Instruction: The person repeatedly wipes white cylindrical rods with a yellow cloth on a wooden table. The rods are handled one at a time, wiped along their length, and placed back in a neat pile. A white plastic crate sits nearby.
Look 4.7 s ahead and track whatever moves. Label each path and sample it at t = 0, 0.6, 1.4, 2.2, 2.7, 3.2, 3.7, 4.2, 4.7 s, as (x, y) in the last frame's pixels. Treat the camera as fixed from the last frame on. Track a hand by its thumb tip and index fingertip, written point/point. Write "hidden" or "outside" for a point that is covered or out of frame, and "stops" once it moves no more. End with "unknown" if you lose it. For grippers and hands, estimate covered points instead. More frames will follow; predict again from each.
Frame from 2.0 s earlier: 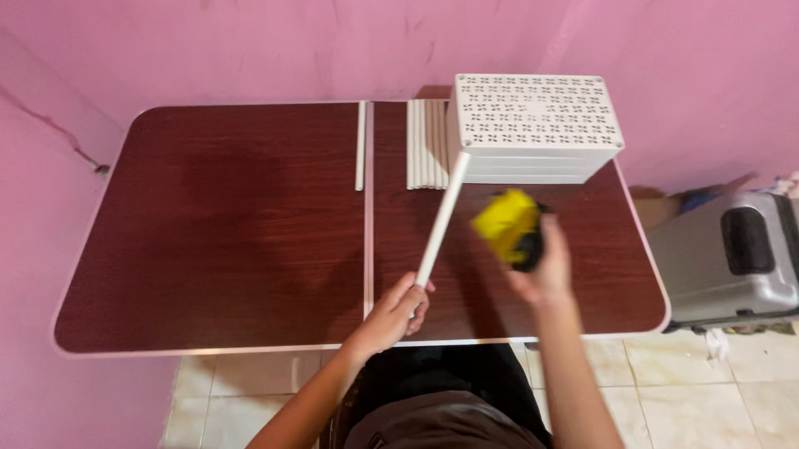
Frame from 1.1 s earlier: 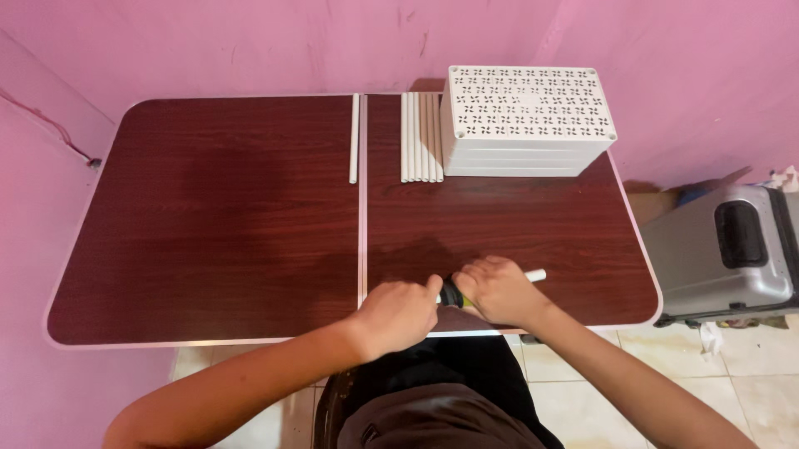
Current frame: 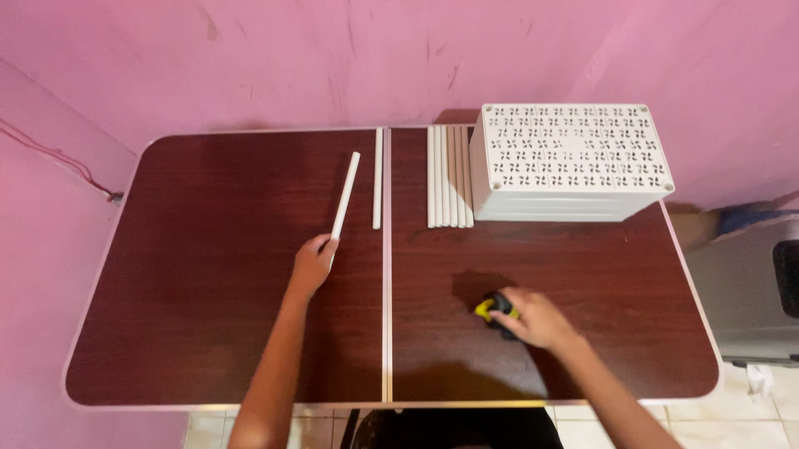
yellow and black cloth: (498, 313) (464, 301) (492, 301) (491, 302) (499, 298) (503, 294) (506, 283) (544, 309) (523, 315)
white cylindrical rod: (343, 207) (356, 171) (374, 172) (376, 172) (367, 176) (367, 176) (367, 176) (330, 194) (326, 185)
white cylindrical rod: (431, 176) (431, 176) (431, 176) (431, 176) (431, 176) (420, 172) (411, 177) (322, 183) (340, 169)
left hand: (335, 240)/(335, 237) (357, 207)/(349, 201) (371, 200)/(365, 196) (385, 201)/(373, 181) (419, 195)/(415, 180) (419, 199)/(414, 188) (401, 211)/(398, 194) (323, 209)/(313, 205) (347, 197)/(333, 197)
right hand: (490, 315)/(493, 307) (460, 295)/(463, 289) (493, 290)/(488, 285) (488, 294)/(489, 289) (502, 288)/(497, 279) (507, 284)/(499, 278) (519, 272)/(504, 264) (576, 292)/(545, 278) (550, 298)/(524, 292)

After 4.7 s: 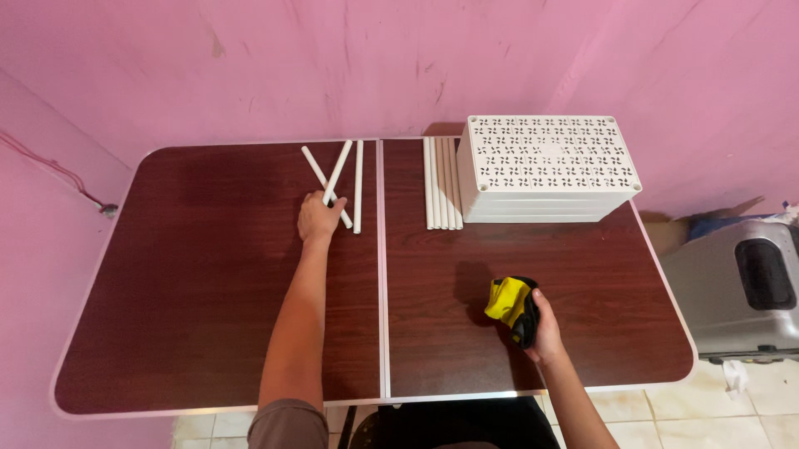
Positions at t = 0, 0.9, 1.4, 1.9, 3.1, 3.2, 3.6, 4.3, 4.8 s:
yellow and black cloth: (513, 308) (508, 314) (504, 311) (510, 278) (576, 291) (570, 288) (543, 289) (524, 292) (524, 283)
white cylindrical rod: (326, 186) (343, 186) (345, 187) (353, 193) stops
white cylindrical rod: (336, 175) (348, 175) (343, 172) (445, 197) (640, 304) (612, 283) (551, 264) (537, 261) (569, 271)
left hand: (343, 202)/(329, 201) (343, 201)/(338, 198) (341, 200)/(334, 195) (420, 244)/(425, 216) (606, 359)/(591, 320) (594, 338)/(573, 311) (545, 326)/(536, 304) (533, 317)/(529, 299) (552, 324)/(546, 306)
right hand: (537, 290)/(513, 287) (531, 296)/(507, 294) (528, 293)/(504, 291) (544, 276)/(513, 256) (600, 296)/(578, 290) (588, 300)/(570, 293) (567, 309)/(561, 280) (540, 306)/(540, 286) (553, 320)/(543, 290)

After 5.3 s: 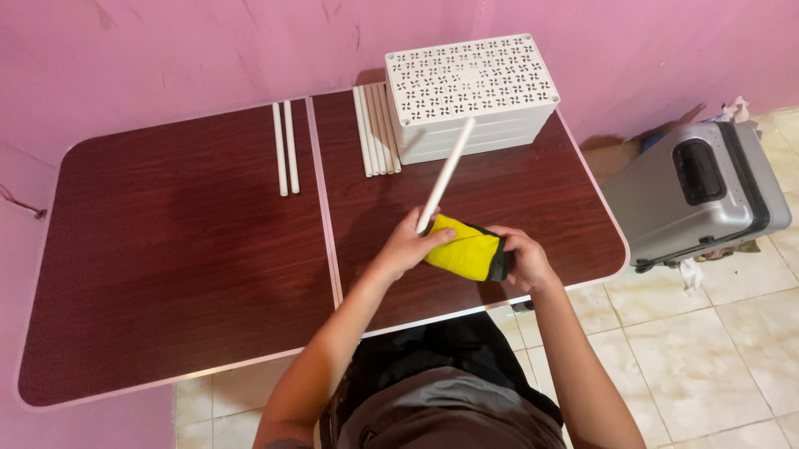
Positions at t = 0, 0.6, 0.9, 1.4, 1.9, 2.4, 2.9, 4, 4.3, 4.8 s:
yellow and black cloth: (468, 251) (472, 254) (481, 231) (485, 225) (475, 233) (492, 214) (507, 200) (598, 212) (531, 216) (450, 261)
white cylindrical rod: (444, 176) (458, 174) (497, 220) (507, 222) (492, 223) (479, 236) (476, 235) (424, 251) (456, 252) (455, 256)
left hand: (452, 234)/(440, 214) (447, 224)/(440, 221) (457, 242)/(452, 242) (463, 253)/(463, 248) (468, 267)/(459, 271) (444, 275)/(441, 297) (444, 276)/(425, 282) (401, 273)/(390, 273) (435, 267)/(424, 262) (428, 268)/(421, 269)
right hand: (505, 245)/(477, 232) (470, 251)/(459, 245) (496, 228)/(479, 224) (482, 240)/(481, 221) (487, 198)/(479, 219) (508, 170)/(493, 205) (530, 165)/(511, 193) (638, 200)/(601, 178) (522, 221)/(521, 191) (463, 284)/(441, 234)

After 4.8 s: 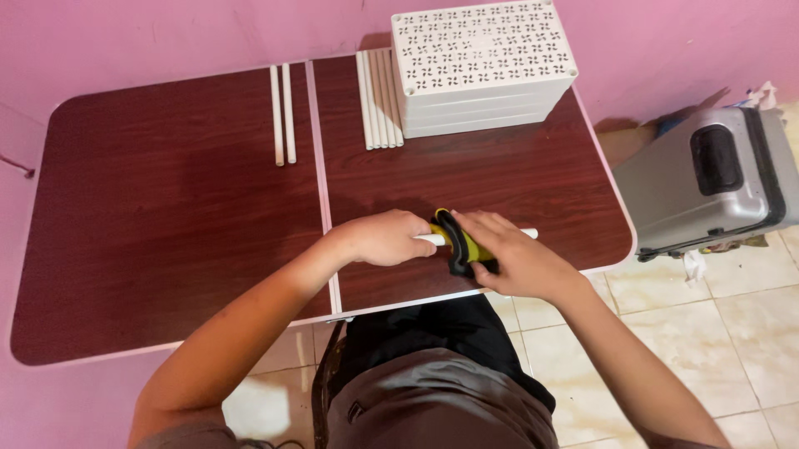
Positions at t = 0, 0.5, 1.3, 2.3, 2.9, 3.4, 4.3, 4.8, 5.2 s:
yellow and black cloth: (459, 243) (453, 252) (423, 248) (437, 240) (430, 227) (469, 211) (424, 229) (477, 220) (523, 219)
white cylindrical rod: (464, 238) (461, 248) (412, 231) (451, 233) (447, 217) (432, 228) (447, 217) (445, 240) (441, 233)
left hand: (435, 249)/(428, 250) (432, 260)/(422, 264) (375, 234)/(374, 229) (401, 269)/(381, 268) (419, 248)/(413, 277) (396, 260)/(382, 274) (421, 243)/(404, 246) (406, 259)/(398, 278) (396, 259)/(374, 255)
right hand: (472, 269)/(451, 214) (436, 267)/(446, 242) (409, 254)/(425, 232) (442, 250)/(454, 224) (435, 211)/(430, 209) (469, 214)/(469, 195) (426, 235)/(435, 215) (483, 209)/(483, 199) (509, 233)/(521, 203)

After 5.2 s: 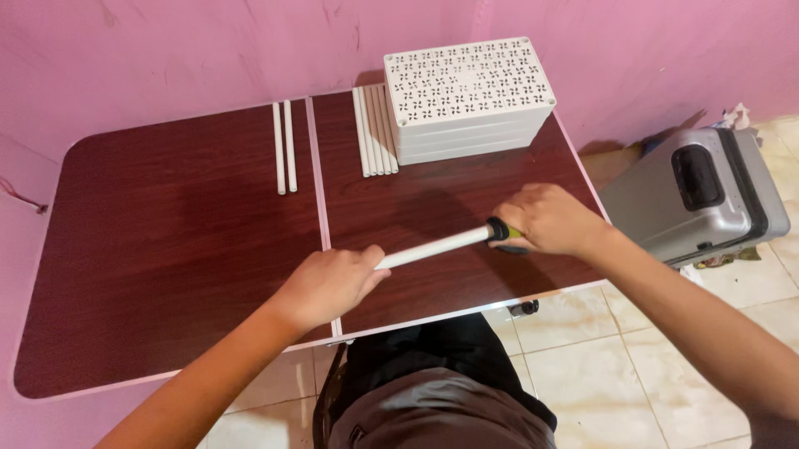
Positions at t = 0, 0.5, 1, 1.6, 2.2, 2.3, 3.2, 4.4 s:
yellow and black cloth: (504, 233) (539, 186) (481, 222) (470, 222) (487, 244) (489, 249) (441, 236) (457, 244)
white cylindrical rod: (429, 249) (422, 185) (494, 205) (506, 219) (448, 260) (435, 268) (458, 218) (414, 242)
left hand: (387, 276)/(367, 272) (394, 238)/(389, 250) (482, 261)/(477, 253) (463, 234)/(447, 221) (405, 286)/(402, 307) (400, 292)/(394, 309) (426, 250)/(423, 267) (361, 256)/(365, 248)
right hand: (492, 247)/(503, 219) (581, 170)/(534, 159) (486, 194)/(476, 196) (464, 233)/(487, 214) (485, 242)/(487, 224) (482, 260)/(489, 234) (447, 226)/(438, 217) (435, 254)/(453, 231)

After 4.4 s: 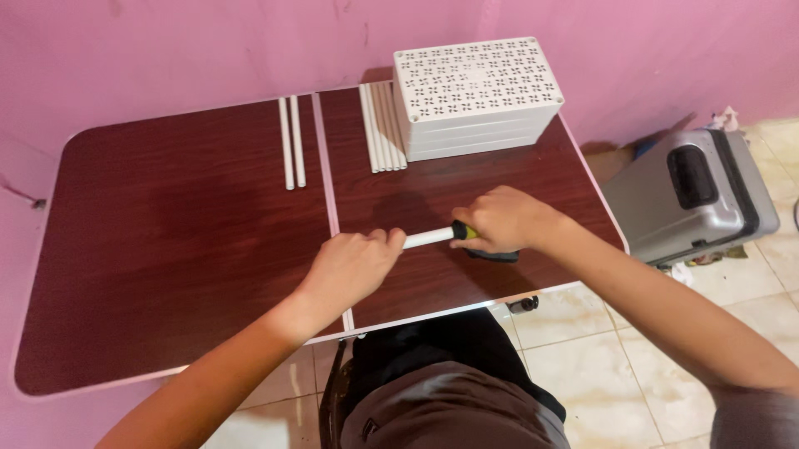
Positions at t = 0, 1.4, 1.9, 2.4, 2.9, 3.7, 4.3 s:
yellow and black cloth: (474, 238) (517, 180) (433, 224) stops
white cylindrical rod: (286, 142) (286, 142) (286, 142) (286, 142) (297, 142) (301, 138) (304, 141)
white cylindrical rod: (432, 236) (246, 209) (269, 147) (278, 144) (291, 145) (292, 139) (297, 142)
left hand: (380, 249)/(384, 241) (239, 242)/(257, 251) (279, 177)/(271, 178) (282, 162)/(278, 166) (291, 163)/(288, 161) (320, 159)/(289, 141) (317, 161)/(294, 144)
right hand: (453, 248)/(470, 225) (511, 174)/(511, 166) (425, 212)/(426, 206) (423, 218)/(424, 213) unknown

